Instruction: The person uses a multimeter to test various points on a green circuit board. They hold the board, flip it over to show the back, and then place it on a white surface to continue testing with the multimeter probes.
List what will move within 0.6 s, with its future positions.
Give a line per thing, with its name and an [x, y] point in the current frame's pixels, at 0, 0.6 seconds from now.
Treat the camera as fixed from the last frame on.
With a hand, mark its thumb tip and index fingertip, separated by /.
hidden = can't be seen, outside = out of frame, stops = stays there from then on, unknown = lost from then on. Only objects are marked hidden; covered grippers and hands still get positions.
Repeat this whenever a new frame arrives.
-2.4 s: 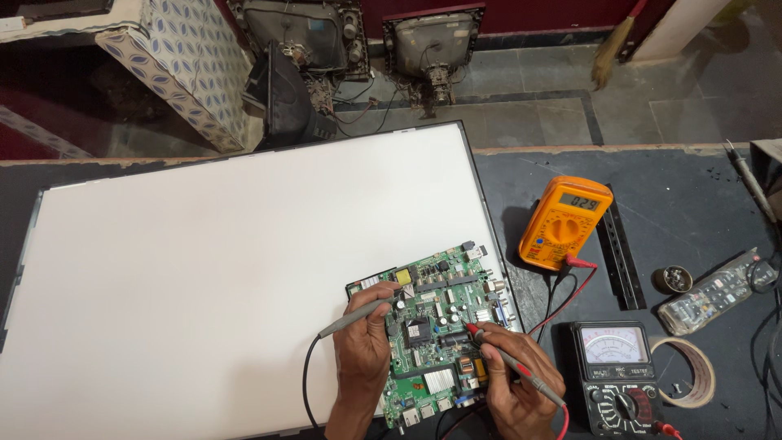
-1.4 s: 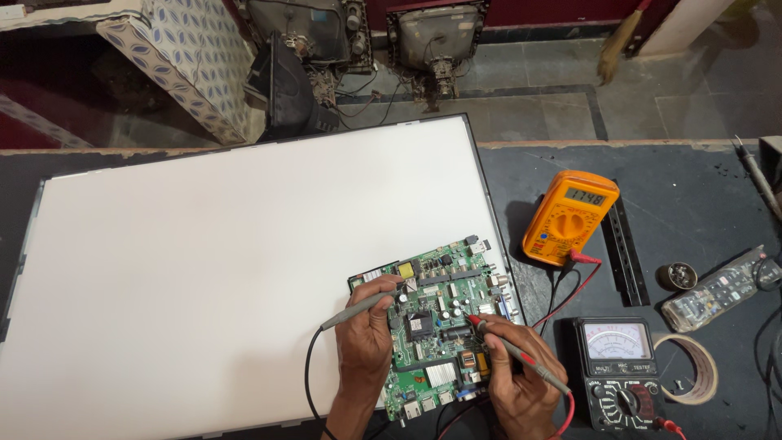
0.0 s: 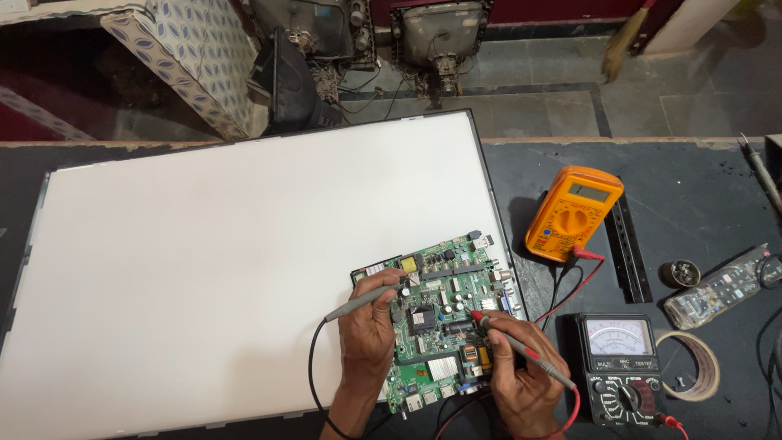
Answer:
gray multimeter probe with black lead: [358, 303] [399, 303]
left hand: [391, 288]/[402, 281] [391, 305]/[417, 278]

